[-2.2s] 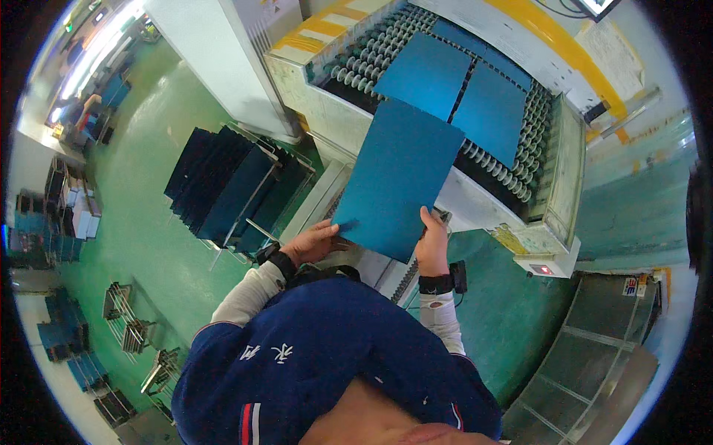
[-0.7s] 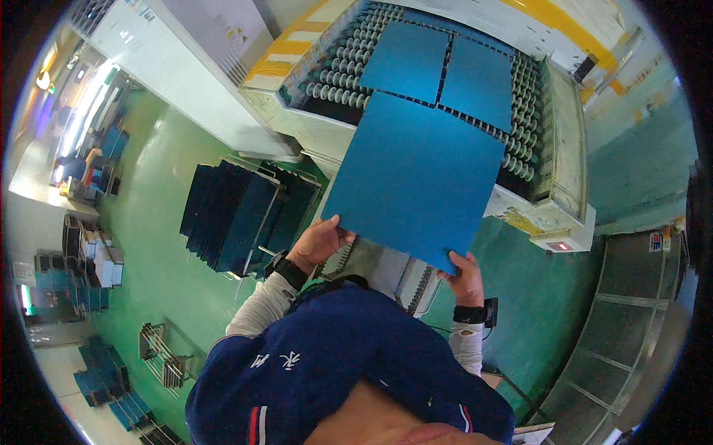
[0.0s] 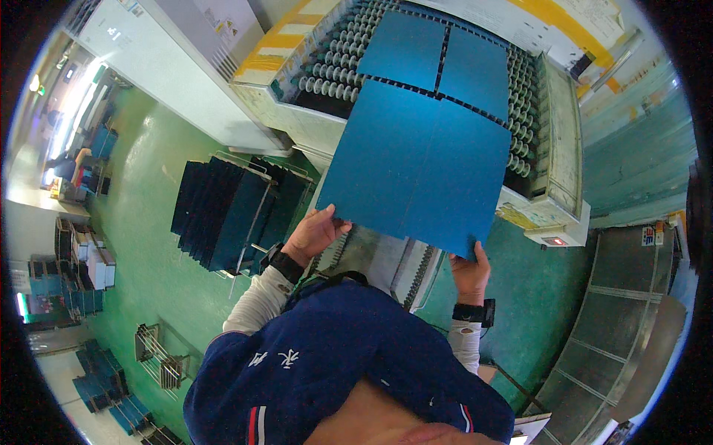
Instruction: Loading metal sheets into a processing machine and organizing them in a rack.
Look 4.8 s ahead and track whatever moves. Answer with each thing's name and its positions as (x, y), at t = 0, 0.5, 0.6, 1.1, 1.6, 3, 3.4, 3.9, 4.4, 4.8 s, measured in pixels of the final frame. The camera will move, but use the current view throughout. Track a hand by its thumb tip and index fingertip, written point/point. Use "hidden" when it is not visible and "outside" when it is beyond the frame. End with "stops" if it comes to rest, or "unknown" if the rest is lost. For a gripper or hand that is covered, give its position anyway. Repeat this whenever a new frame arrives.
blue metal sheet: (381, 154) (382, 147) (382, 146) (380, 139) (381, 132) (387, 114) (387, 110) (391, 106) (398, 98) (398, 98)
blue metal sheet: (457, 176) (464, 171) (464, 169) (468, 164) (468, 156) (469, 135) (470, 131) (469, 128) (476, 111) (476, 111)
left hand: (332, 205)/(341, 207) (330, 195)/(338, 199) (329, 195)/(339, 196) (329, 185)/(340, 184) (333, 177)/(344, 175) (341, 153)/(351, 154) (342, 150)/(350, 151) (342, 150)/(350, 150) (321, 183)/(330, 178) (304, 247)/(308, 244)
right hand: (479, 242)/(473, 236) (474, 238)/(471, 230) (475, 237)/(472, 229) (478, 229)/(476, 222) (478, 222)/(478, 216) (482, 198)/(480, 193) (483, 195)/(480, 191) (483, 196)/(479, 198) (407, 215)/(412, 205) (402, 221)/(405, 206)

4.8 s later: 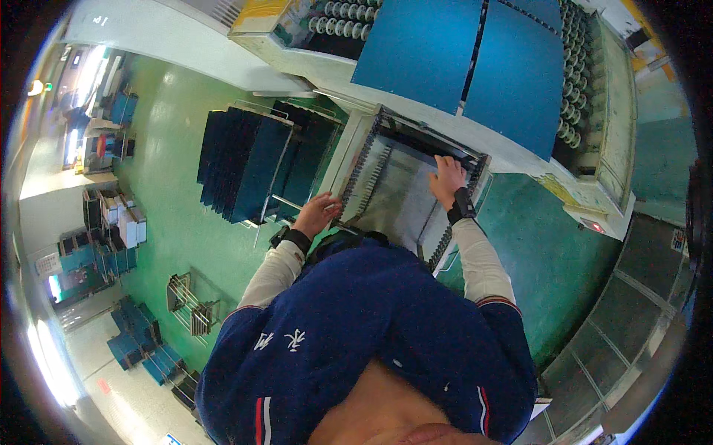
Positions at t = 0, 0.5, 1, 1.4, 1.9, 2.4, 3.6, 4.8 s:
blue metal sheet: hidden hidden (432, 141) (419, 140) (416, 145) (427, 142) (421, 145) (420, 145)
blue metal sheet: hidden hidden (436, 140) (427, 138) (420, 141) (434, 143) (426, 146) (425, 145)
left hand: (327, 197)/(332, 192) (337, 204)/(338, 200) (337, 204)/(336, 200) (347, 186)/(349, 184) (385, 208)/(388, 205) (381, 205)/(385, 207) (370, 210)/(377, 210) (367, 201)/(374, 200)
right hand: (435, 174)/(438, 157) (436, 166)/(439, 162) (439, 162)/(440, 161) (454, 154)/(465, 159) (451, 178)/(449, 172) (451, 189)/(452, 177) (462, 213)/(449, 207) (456, 213)/(441, 206)

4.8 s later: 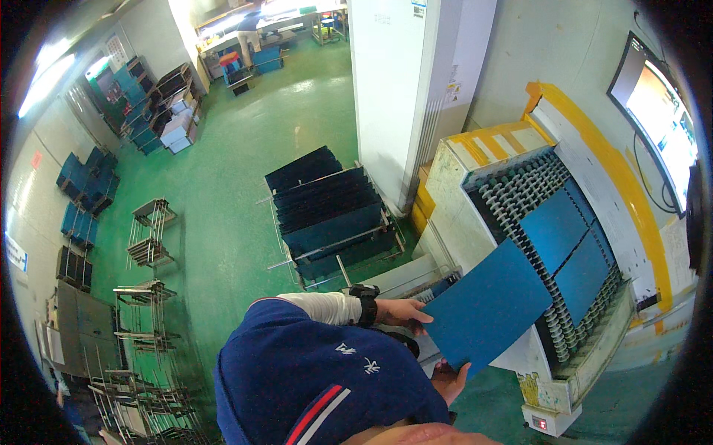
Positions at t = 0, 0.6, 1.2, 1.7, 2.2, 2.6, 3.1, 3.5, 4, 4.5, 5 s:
blue metal sheet: (487, 308) (489, 305) (490, 305) (490, 305) (492, 304) (492, 301) (494, 285) (511, 266) (523, 260) (528, 251) (531, 248)
blue metal sheet: (489, 310) (492, 307) (493, 307) (493, 307) (495, 306) (497, 305) (514, 305) (537, 306) (555, 313) (563, 309) (565, 307)
left hand: (433, 319)/(432, 322) (435, 318)/(434, 319) (434, 318)/(436, 321) (437, 317)/(436, 319) (436, 317)/(436, 318) (436, 314)/(437, 316) (446, 293)/(447, 295) (456, 277)/(456, 281) (461, 267)/(463, 269) (472, 254)/(473, 255) (475, 249)/(476, 251)
right hand: (473, 363)/(463, 354) (475, 363)/(460, 354) (474, 362)/(461, 355) (475, 362)/(463, 353) (472, 360)/(463, 353) (476, 360)/(463, 351) (493, 357)/(485, 348) (515, 364)/(509, 353) (523, 365)/(519, 357) (534, 357)/(529, 351) (535, 355)/(530, 350)

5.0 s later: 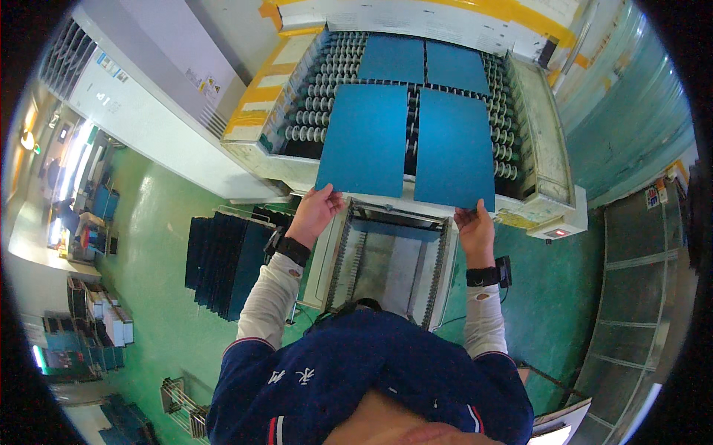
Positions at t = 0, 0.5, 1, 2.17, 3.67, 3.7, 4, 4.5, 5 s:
blue metal sheet: (364, 138) (369, 131) (355, 123) stops
blue metal sheet: (455, 148) (458, 144) (437, 134) stops
blue metal sheet: hidden hidden hidden (384, 223) (392, 231) (392, 231) (396, 225) (395, 226) (359, 215)
blue metal sheet: hidden hidden hidden (388, 220) (395, 229) (396, 230) (400, 223) (400, 225) (402, 214)
left hand: (329, 186)/(332, 186) (329, 180)/(334, 180) (312, 226)/(318, 221) (330, 289)/(333, 290) (355, 277)/(361, 274) (355, 277)/(362, 274) (353, 275)/(361, 273) (341, 273)/(351, 269) (316, 271)/(324, 267)
right hand: (483, 201)/(474, 201) (485, 198)/(476, 199) (425, 221)/(422, 223) (414, 222)/(419, 221) (432, 244)/(417, 246) (434, 246)/(419, 248) (448, 260)/(431, 260) (449, 260)/(434, 263) (435, 275)/(432, 276)

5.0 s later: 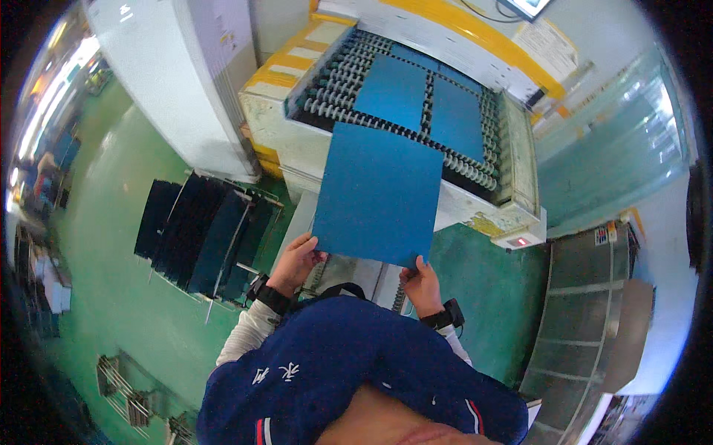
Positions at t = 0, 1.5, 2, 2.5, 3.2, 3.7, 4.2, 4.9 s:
blue metal sheet: (368, 191) (371, 164) (375, 156) (377, 150) (380, 144) (381, 139) (383, 135) (381, 131)
blue metal sheet: (399, 200) (447, 189) (450, 184) (452, 177) (454, 171) (456, 167) (456, 163) (455, 160)
left hand: (315, 239)/(323, 236) (320, 205)/(327, 197) (325, 193)/(331, 189) (328, 188)/(333, 180) (331, 180)/(337, 172) (335, 175)/(339, 167) (337, 169)/(341, 161) (335, 163)/(340, 156)
right hand: (422, 259)/(418, 260) (445, 246)/(440, 246) (445, 237)/(441, 241) (446, 231)/(442, 230) (446, 223)/(444, 224) (449, 218)/(446, 220) (449, 214)/(446, 215) (450, 209)/(447, 212)

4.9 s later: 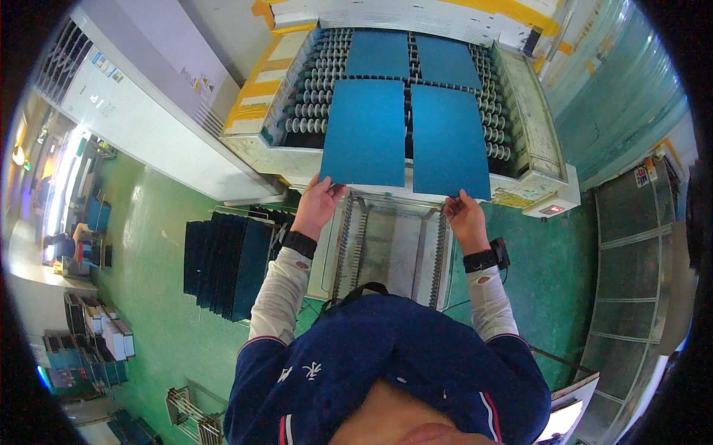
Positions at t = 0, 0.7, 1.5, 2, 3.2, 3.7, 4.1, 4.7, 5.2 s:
blue metal sheet: (364, 131) (349, 111) stops
blue metal sheet: (450, 140) (451, 135) (420, 116) stops
slotted metal rack: (392, 247) (392, 247) (382, 255) (377, 261) (362, 266) (372, 258) (376, 264) (369, 261) (377, 258)
left hand: (328, 178)/(331, 169) (326, 211)/(331, 203) (372, 313)/(365, 318) (383, 312)/(376, 319) (327, 281)/(319, 278) (342, 280)/(334, 278) (347, 288)/(342, 287) (347, 286)/(344, 284) (345, 275)/(343, 275)
right hand: (464, 192)/(461, 196) (465, 187)/(460, 188) (398, 203)/(397, 205) (395, 193)/(398, 198) (394, 197)/(395, 195) (395, 193)/(398, 190) (393, 191)/(397, 193) (395, 196)/(394, 192) (420, 201)/(422, 197)

